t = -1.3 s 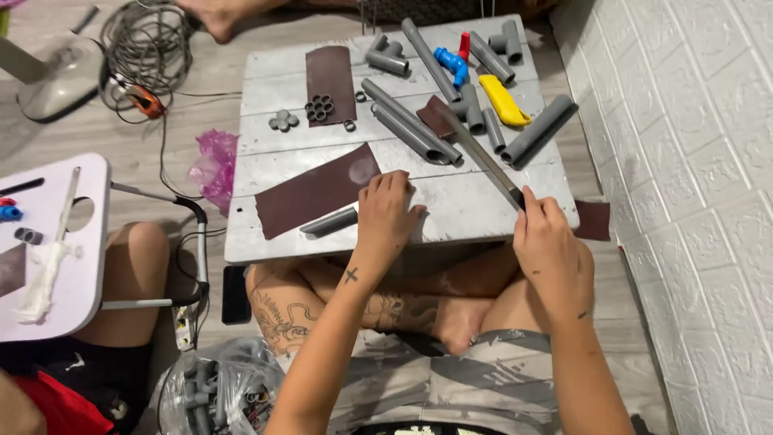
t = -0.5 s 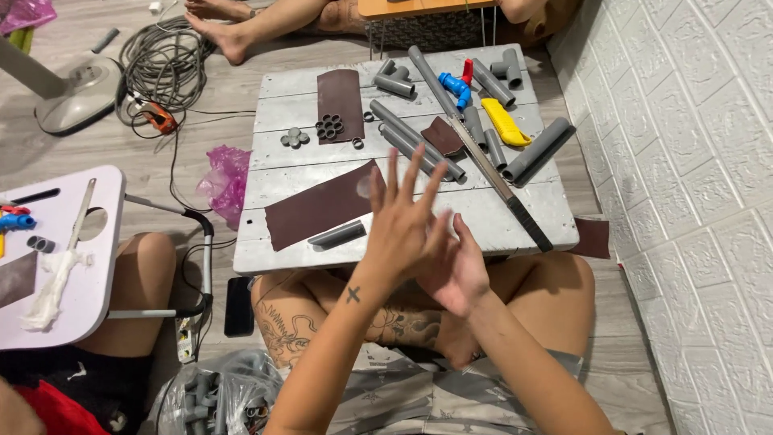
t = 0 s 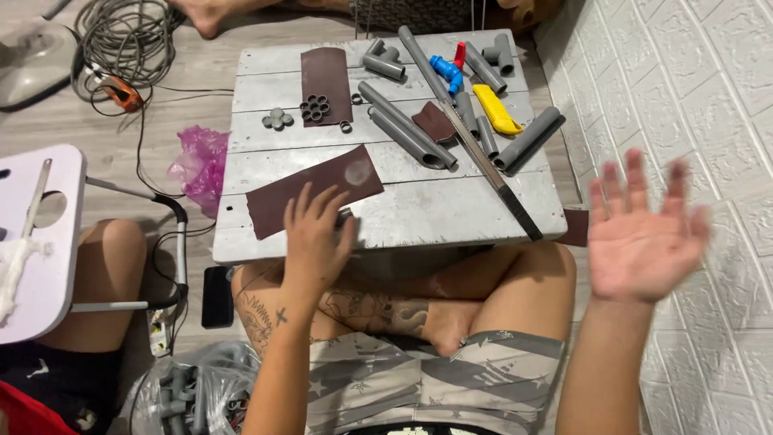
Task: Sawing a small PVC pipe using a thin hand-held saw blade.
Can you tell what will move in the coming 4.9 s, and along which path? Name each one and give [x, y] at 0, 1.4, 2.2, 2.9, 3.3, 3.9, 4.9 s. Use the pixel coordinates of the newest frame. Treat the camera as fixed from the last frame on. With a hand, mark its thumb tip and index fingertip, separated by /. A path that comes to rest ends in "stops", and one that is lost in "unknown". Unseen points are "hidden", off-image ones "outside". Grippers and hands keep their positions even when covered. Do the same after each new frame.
thin saw blade with black handle: [490, 173] [490, 173] [506, 186] [400, 211] [402, 210] [403, 206] [419, 256]
short gray PVC pipe: hidden [351, 271] [370, 228] [383, 218] stops
left hand: [355, 220]/[345, 194] [346, 273]/[359, 253] [379, 227]/[370, 215] [391, 220]/[389, 211] [392, 220]/[391, 208] [396, 221]/[392, 209] [389, 222]/[387, 206]
right hand: [702, 207]/[675, 162] [452, 217]/[447, 207] [517, 214]/[513, 204] [419, 269]/[423, 260] [416, 268]/[420, 261] [420, 265]/[428, 258] [433, 317]/[441, 312]

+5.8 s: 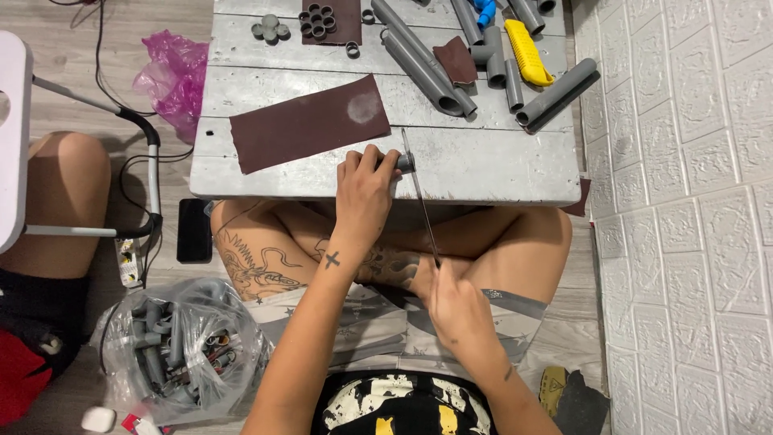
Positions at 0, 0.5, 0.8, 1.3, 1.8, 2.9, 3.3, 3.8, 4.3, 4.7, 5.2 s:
thin saw blade with black handle: [424, 210] [419, 191] [416, 179] [424, 206] [418, 193] [411, 147] [427, 211] [408, 148] [406, 141] [421, 180] [410, 152]
right hand: [435, 275]/[443, 270] [428, 251]/[438, 241] [428, 236]/[438, 226] [436, 265]/[444, 256] [429, 258]/[436, 248] [425, 210]/[433, 207] [444, 283]/[450, 275] [427, 202]/[432, 209] [427, 201]/[431, 212] [439, 238]/[448, 248] [428, 205]/[439, 218]

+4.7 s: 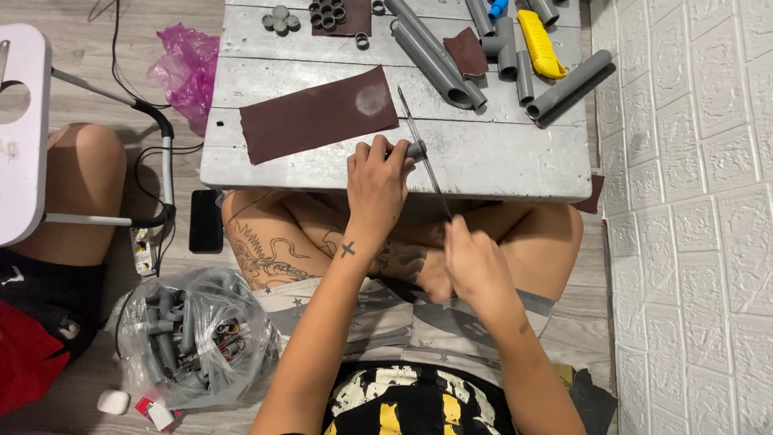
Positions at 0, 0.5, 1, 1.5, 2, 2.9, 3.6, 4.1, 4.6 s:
thin saw blade with black handle: [430, 170] [420, 142] [443, 193] [443, 189] [442, 154] [420, 151] [433, 195] [418, 145] [430, 190]
right hand: [447, 229]/[456, 240] [436, 196]/[448, 209] [470, 249]/[475, 277] [483, 242]/[480, 274] [454, 215]/[451, 218] [437, 222]/[438, 225] [450, 260]/[452, 266] [436, 213]/[438, 219] [446, 255]/[449, 258]

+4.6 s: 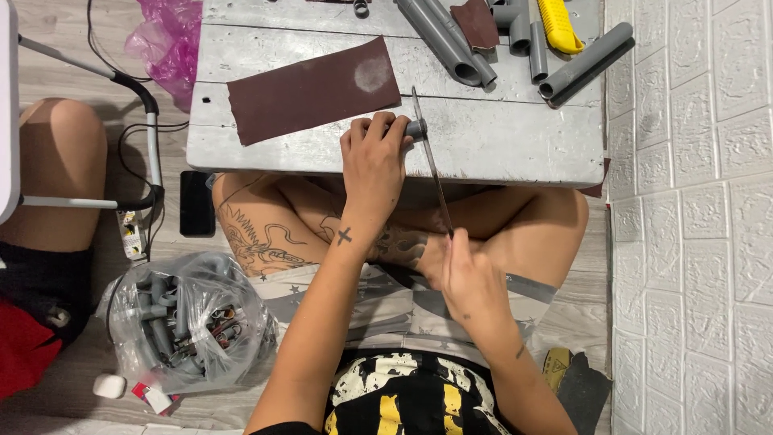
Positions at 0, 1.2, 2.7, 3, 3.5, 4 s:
thin saw blade with black handle: [435, 174] [419, 112] [426, 143] [434, 183] [422, 128] [420, 128]
right hand: [450, 243]/[453, 246] [435, 181]/[436, 188] [438, 209]/[448, 205] [449, 250]/[450, 251] [431, 195]/[438, 182] [429, 207]/[435, 185]

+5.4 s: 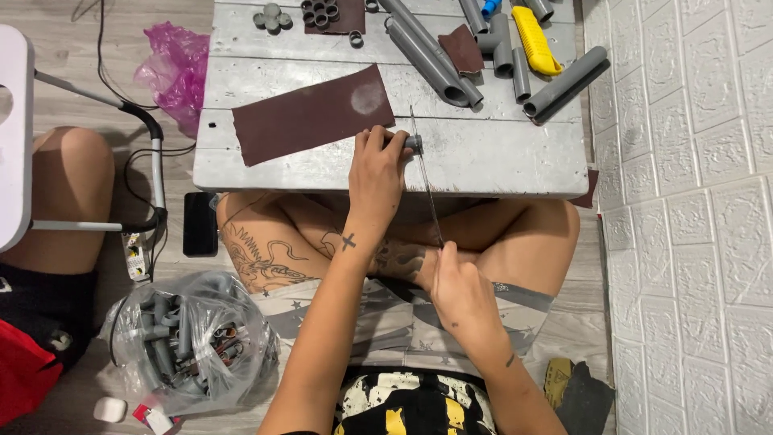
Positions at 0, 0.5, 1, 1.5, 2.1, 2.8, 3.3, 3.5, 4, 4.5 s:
thin saw blade with black handle: [430, 193] [415, 124] [424, 182] [432, 199] [420, 159] [415, 134] [421, 159] [414, 132] [431, 199] [419, 156]
right hand: [440, 259]/[447, 258] [427, 192]/[431, 195] [430, 249]/[437, 240] [447, 261]/[452, 262] [429, 224]/[439, 218] [431, 205]/[435, 200] [433, 220]/[438, 221] [431, 199]/[436, 193] [447, 261]/[451, 258] [433, 223]/[438, 224]

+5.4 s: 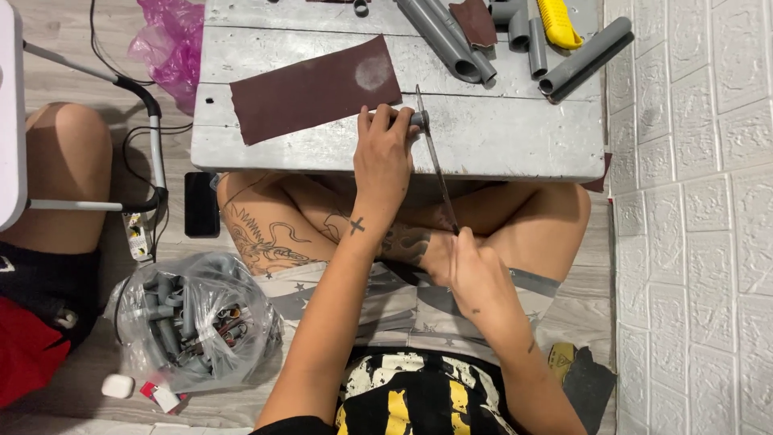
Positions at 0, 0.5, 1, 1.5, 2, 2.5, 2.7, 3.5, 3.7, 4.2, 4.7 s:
thin saw blade with black handle: [440, 174] [420, 109] [432, 156] [432, 153] [418, 106] [432, 161] [420, 115] [418, 106] [426, 135] [420, 112] [422, 115]
right hand: [454, 242]/[459, 249] [435, 171]/[440, 184] [442, 224]/[450, 224] [446, 228]/[452, 230] [436, 176]/[439, 182] [448, 229]/[455, 229] [438, 181]/[446, 182] [440, 180]/[442, 186] [441, 206]/[446, 211] [441, 186]/[446, 187] [434, 187]/[442, 198]

